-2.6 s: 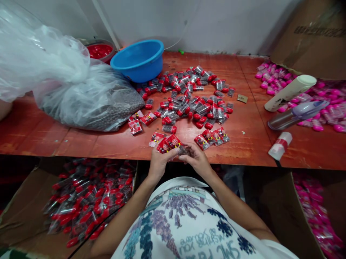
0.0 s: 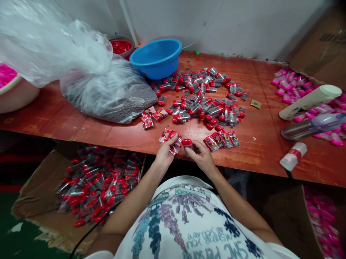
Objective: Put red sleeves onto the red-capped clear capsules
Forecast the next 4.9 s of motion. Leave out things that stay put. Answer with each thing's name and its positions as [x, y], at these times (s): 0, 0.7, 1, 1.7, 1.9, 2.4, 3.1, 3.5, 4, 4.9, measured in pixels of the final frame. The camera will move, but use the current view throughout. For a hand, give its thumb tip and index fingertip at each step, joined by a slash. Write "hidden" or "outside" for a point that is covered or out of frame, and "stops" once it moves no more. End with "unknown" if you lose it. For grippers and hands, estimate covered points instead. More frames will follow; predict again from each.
stack of red printed sleeves: [173, 142] [174, 142] [175, 142] [176, 140] [176, 136] [175, 138] [179, 138] [181, 138] [183, 141] [183, 144]
red-capped clear capsule: [187, 145] [187, 145] [190, 144] [191, 145] [188, 147] [191, 147] [191, 146] [196, 145] [196, 143] [203, 138]
left hand: [178, 136]/[175, 135] [179, 136]/[176, 135] [182, 138]/[177, 137] [183, 137]/[179, 135] [183, 137]/[178, 134] [187, 142]/[182, 138] [189, 145]/[186, 142] [191, 143]/[186, 137] [192, 145]/[189, 139] [187, 143]/[185, 139]
right hand: [187, 149]/[185, 144] [187, 148]/[185, 146] [189, 147]/[187, 143] [190, 148]/[189, 141] [189, 150]/[188, 142] [188, 151]/[188, 146] [191, 149]/[190, 146] [193, 147]/[192, 144] [195, 149]/[195, 139] [199, 145]/[202, 135]

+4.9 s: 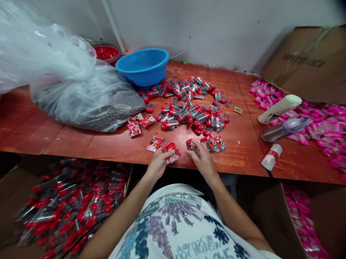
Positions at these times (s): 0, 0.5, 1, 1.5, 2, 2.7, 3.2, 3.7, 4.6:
stack of red printed sleeves: [171, 153] [166, 150] [159, 150] [157, 150] [158, 145] [162, 146] [165, 147] [165, 147] [172, 151]
red-capped clear capsule: hidden hidden [198, 118] [189, 128] [171, 150] [178, 155] [179, 153] [179, 152] [184, 153]
left hand: [176, 151]/[173, 147] [171, 149]/[169, 145] [165, 148]/[161, 145] [161, 143]/[159, 142] [165, 143]/[161, 143] [175, 153]/[171, 149] [175, 150]/[171, 147] [174, 150]/[170, 146] [183, 155]/[179, 152]
right hand: [188, 153]/[190, 142] [173, 151]/[169, 138] [197, 115]/[202, 115] [189, 133]/[193, 121] [174, 154]/[171, 144] [176, 156]/[178, 152] [180, 154]/[178, 147] [181, 156]/[179, 147] [182, 158]/[181, 152]

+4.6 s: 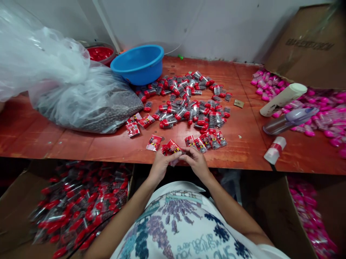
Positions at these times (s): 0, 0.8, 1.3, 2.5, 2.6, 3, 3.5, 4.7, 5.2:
stack of red printed sleeves: [170, 149] [169, 147] [161, 150] [159, 145] [160, 145] [161, 145] [163, 145] [167, 148] [172, 150]
red-capped clear capsule: [181, 151] [195, 140] [196, 143] stops
red-capped clear capsule: hidden hidden [198, 119] [176, 148] [177, 148] [178, 151] [179, 152] [181, 152] [183, 151]
left hand: [181, 153]/[178, 149] [177, 145]/[173, 141] [166, 144]/[164, 143] [173, 147]/[169, 143] [174, 149]/[170, 143] [173, 151]/[168, 145] [176, 152]/[170, 143] [179, 151]/[174, 147] [183, 154]/[178, 146]
right hand: [181, 156]/[179, 150] [183, 146]/[179, 138] [199, 122]/[195, 119] [177, 155]/[173, 144] [178, 155]/[174, 144] [179, 156]/[177, 149] [179, 157]/[178, 149] [180, 158]/[180, 147] [182, 158]/[185, 151]

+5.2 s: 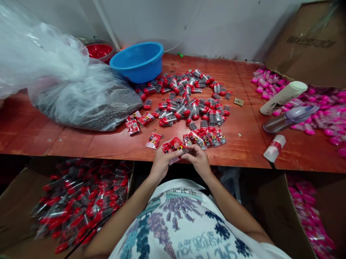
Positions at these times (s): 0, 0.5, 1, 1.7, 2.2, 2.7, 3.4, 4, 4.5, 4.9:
stack of red printed sleeves: [171, 147] [176, 148] [172, 144] [159, 145] [164, 141] [161, 143] stops
red-capped clear capsule: [183, 148] [202, 140] [205, 137] stops
red-capped clear capsule: hidden hidden hidden [192, 121] [187, 137] [181, 145] [177, 147] [178, 150] stops
left hand: [182, 151]/[178, 143] [183, 147]/[179, 138] [180, 143]/[176, 138] [167, 141]/[162, 139] [173, 141]/[168, 137] [167, 137]/[164, 138] [170, 141]/[164, 139] [172, 143]/[163, 131] stops
right hand: [182, 156]/[185, 149] [203, 144]/[206, 138] [183, 144]/[179, 135] [193, 124]/[189, 122] [175, 144]/[182, 140] [179, 147]/[180, 145] [174, 152]/[175, 147] [176, 156]/[173, 145] [176, 157]/[175, 143] [177, 156]/[176, 143]

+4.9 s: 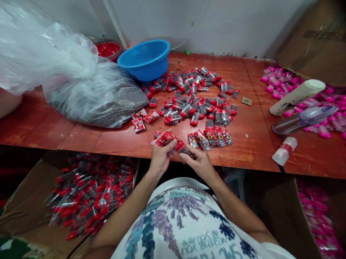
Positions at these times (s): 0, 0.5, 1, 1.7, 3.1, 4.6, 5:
left hand: [177, 141]/[170, 131] [177, 140]/[171, 137] [176, 139]/[171, 137] [177, 144]/[172, 139] [172, 145]/[171, 142] [176, 148]/[172, 141] [177, 149]/[171, 138]
right hand: [182, 155]/[181, 142] [182, 156]/[180, 142] [181, 155]/[178, 142] [182, 153]/[181, 148] stops

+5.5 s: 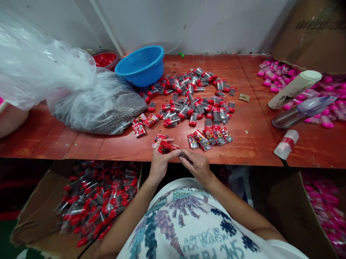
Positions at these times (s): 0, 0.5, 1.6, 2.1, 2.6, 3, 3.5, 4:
red-capped clear capsule: [182, 154] [183, 152] [186, 153] [184, 151] [183, 151] [183, 149] [183, 148] [181, 147]
right hand: [182, 160]/[178, 151] [183, 159]/[180, 146] [184, 158]/[186, 153] [183, 158]/[183, 149] [183, 158]/[184, 147] [184, 157]/[184, 148] [185, 154]/[186, 147] unknown

